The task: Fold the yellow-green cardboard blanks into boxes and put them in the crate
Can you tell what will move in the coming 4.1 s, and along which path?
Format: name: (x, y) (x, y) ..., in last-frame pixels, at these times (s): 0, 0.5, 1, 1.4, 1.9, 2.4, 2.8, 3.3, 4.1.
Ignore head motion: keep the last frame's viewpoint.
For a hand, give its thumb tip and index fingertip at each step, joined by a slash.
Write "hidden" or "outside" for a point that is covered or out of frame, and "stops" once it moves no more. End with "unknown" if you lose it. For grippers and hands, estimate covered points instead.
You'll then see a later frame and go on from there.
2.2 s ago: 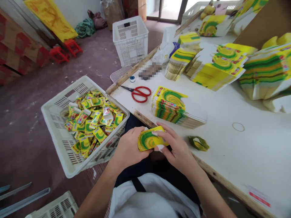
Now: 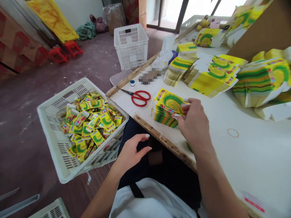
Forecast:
yellow-green cardboard box: (170, 102) (140, 134) (137, 134) (140, 138) (153, 148) (150, 142) (149, 147) (148, 147) (143, 137)
left hand: (149, 148)/(149, 138) (137, 131)/(145, 123) (130, 132)/(139, 132) (120, 138)/(122, 118) (153, 156)/(151, 133) (147, 150)/(143, 131) (146, 155)/(147, 136) (145, 154)/(149, 141) (140, 143)/(138, 127)
right hand: (178, 115)/(183, 102) (150, 148)/(154, 133) (145, 147)/(143, 138) (160, 140)/(149, 141) (155, 139)/(150, 128) (158, 143)/(147, 134) (159, 151)/(146, 146) (156, 153)/(146, 148) (155, 143)/(157, 127)

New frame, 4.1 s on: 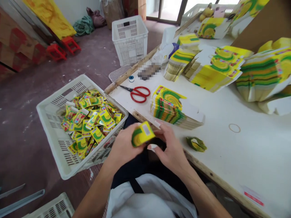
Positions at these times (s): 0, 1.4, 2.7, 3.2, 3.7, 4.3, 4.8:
yellow-green cardboard box: (143, 134) (101, 118) hidden hidden hidden hidden hidden
yellow-green cardboard box: (170, 98) (134, 131) hidden (137, 141) (143, 140) (135, 127) (108, 114)
left hand: (140, 139)/(137, 123) (129, 135)/(137, 129) unknown
right hand: (154, 139)/(156, 123) (144, 145)/(145, 137) unknown

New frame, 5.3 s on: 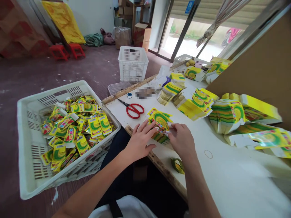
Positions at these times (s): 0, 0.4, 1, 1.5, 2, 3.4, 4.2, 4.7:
yellow-green cardboard box: (161, 120) (145, 134) (136, 144) (138, 159) (149, 157) (145, 158) (141, 160) (141, 160)
left hand: (154, 144)/(158, 130) (142, 148)/(141, 132) (133, 137)/(132, 134) (145, 184)/(145, 147) (149, 171)/(148, 142) (142, 167)/(146, 146) (137, 170)/(140, 154) (138, 170)/(144, 144)
right hand: (168, 132)/(167, 127) (159, 143)/(157, 139) (146, 152)/(146, 154) (157, 159)/(144, 160) (157, 155)/(147, 139) (148, 157)/(146, 138) (145, 167)/(133, 160) (148, 167)/(137, 163)

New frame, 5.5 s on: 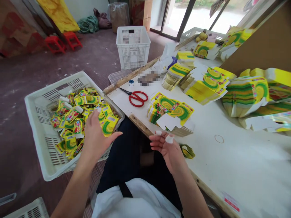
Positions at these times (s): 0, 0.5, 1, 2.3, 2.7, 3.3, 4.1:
yellow-green cardboard box: (108, 125) (98, 117) stops
yellow-green cardboard box: (181, 113) (136, 129) (140, 156) (128, 139) (129, 138) (133, 137) (148, 147)
left hand: (121, 132)/(106, 113) (123, 126)/(136, 125) (111, 153)/(142, 136) (122, 129)/(140, 122) unknown
right hand: (164, 130)/(154, 132) (137, 157)/(143, 169) (139, 152)/(141, 157) (139, 150)/(139, 146) (136, 149)/(142, 147) (146, 143)/(142, 143) (146, 140)/(142, 129)

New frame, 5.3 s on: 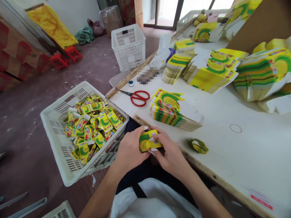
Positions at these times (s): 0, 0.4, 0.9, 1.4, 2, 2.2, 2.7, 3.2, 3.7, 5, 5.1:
yellow-green cardboard box: (150, 140) (108, 120) (112, 120) (112, 120) (112, 120) (112, 120) (112, 120) (112, 120) (112, 120) hidden hidden
yellow-green cardboard box: (169, 101) (169, 101) (167, 101) (138, 131) (143, 139) (141, 147) (154, 144) (154, 153) (147, 145) (112, 123) (112, 123)
left hand: (149, 149)/(147, 130) (125, 130)/(111, 120) (147, 142)/(145, 134) (135, 135)/(144, 126) (142, 138)/(140, 134) (120, 150)/(131, 125) (159, 159)/(148, 131) (154, 163)/(154, 141) (148, 154)/(144, 136) (128, 134)/(118, 124) (137, 138)/(132, 128)
right hand: (152, 148)/(147, 141) (183, 114)/(183, 103) (178, 112)/(176, 101) (157, 141)/(157, 127) (155, 145)/(149, 144) (161, 145)/(148, 146) (160, 142)/(156, 126) (152, 154)/(146, 135) (157, 150)/(144, 142) (178, 110)/(178, 105) (176, 111)/(177, 107)

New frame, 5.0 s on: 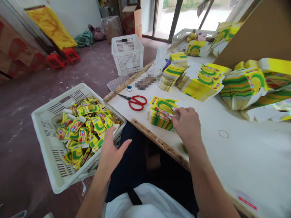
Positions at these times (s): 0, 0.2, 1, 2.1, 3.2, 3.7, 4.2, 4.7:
yellow-green cardboard box: (164, 107) (165, 106) (135, 136) (152, 150) (147, 147) (145, 149) (149, 151) (146, 144)
left hand: (127, 137)/(117, 126) (135, 141)/(131, 131) (133, 139)/(141, 136) (152, 160)/(152, 137) (145, 155)/(146, 136) (143, 159)/(142, 138) (145, 157)/(146, 138) (145, 151)/(144, 136)
right hand: (175, 114)/(175, 110) (172, 116)/(173, 112) (144, 148)/(144, 139) (149, 144)/(143, 134) (154, 157)/(143, 149) (156, 154)/(146, 151) (156, 157)/(147, 154) (149, 150)/(148, 134)

